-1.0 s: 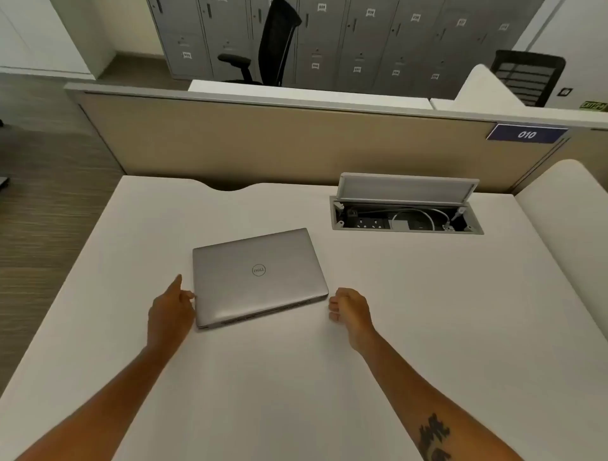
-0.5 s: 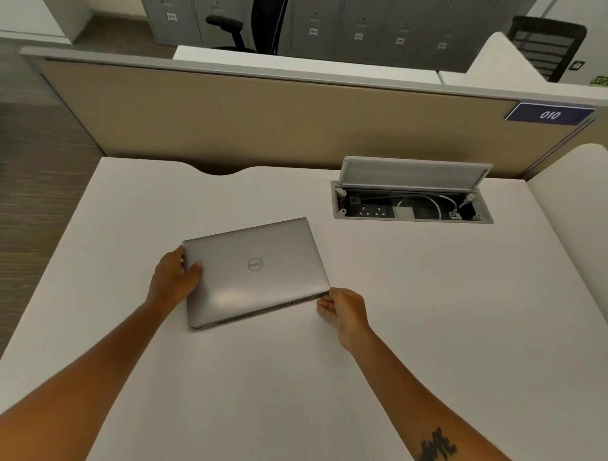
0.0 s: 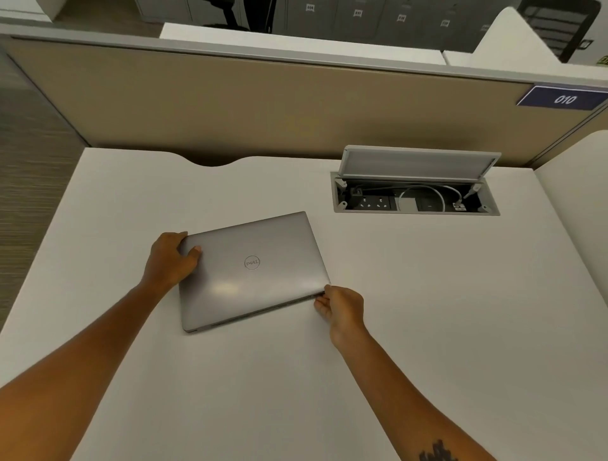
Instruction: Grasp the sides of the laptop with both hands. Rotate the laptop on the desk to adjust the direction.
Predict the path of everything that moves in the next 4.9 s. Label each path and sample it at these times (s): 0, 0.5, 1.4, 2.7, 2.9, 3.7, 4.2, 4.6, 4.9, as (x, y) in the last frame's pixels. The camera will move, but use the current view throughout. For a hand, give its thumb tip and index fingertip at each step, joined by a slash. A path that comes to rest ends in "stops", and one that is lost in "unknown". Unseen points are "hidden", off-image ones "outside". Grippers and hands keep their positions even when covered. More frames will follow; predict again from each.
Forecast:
silver Dell laptop: (253, 268) (260, 277) (271, 294) (289, 298) (295, 298) (296, 296) (296, 294) (300, 294) (302, 295)
left hand: (198, 250)/(184, 238) (191, 285)/(183, 280) (234, 291)/(224, 286) (233, 282)/(244, 307) (246, 291)/(259, 317) (243, 255)/(231, 269) (237, 271)/(225, 274) (240, 298)/(225, 300) (243, 306)/(229, 310)
right hand: (328, 294)/(323, 294) (331, 266)/(333, 265) (315, 312)/(311, 308) (328, 285)/(333, 290) (330, 272)/(346, 272) (361, 319)/(365, 316) (368, 296)/(381, 304) (372, 267)/(377, 276) (367, 266)/(372, 268)

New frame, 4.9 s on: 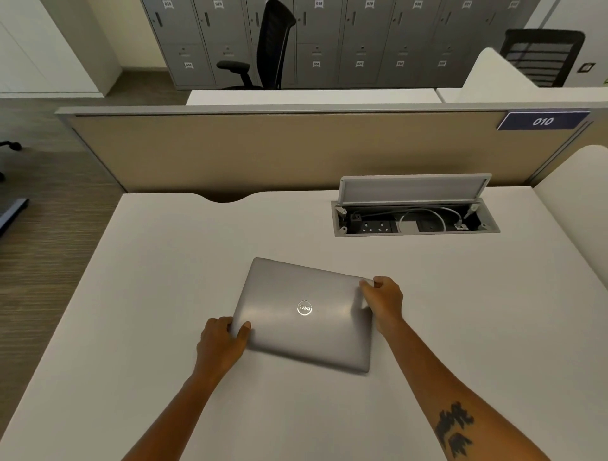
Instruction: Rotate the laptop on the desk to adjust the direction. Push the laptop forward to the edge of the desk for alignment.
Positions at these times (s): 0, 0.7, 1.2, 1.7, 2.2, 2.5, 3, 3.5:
silver Dell laptop: (304, 313) (306, 312) (318, 294) (329, 281) stops
left hand: (249, 323)/(238, 330) (259, 289)/(256, 295) (265, 279)/(271, 289) (273, 269)/(282, 278) (272, 266)/(282, 275) (272, 267)/(281, 275) (269, 267)/(279, 273) (278, 270)/(281, 290)
right hand: (364, 284)/(370, 286) (364, 316)/(366, 320) (377, 284)/(376, 293) (387, 268)/(386, 272) (388, 267)/(385, 271) (389, 267)/(387, 272) (387, 268)/(389, 269) (380, 273)/(384, 276)

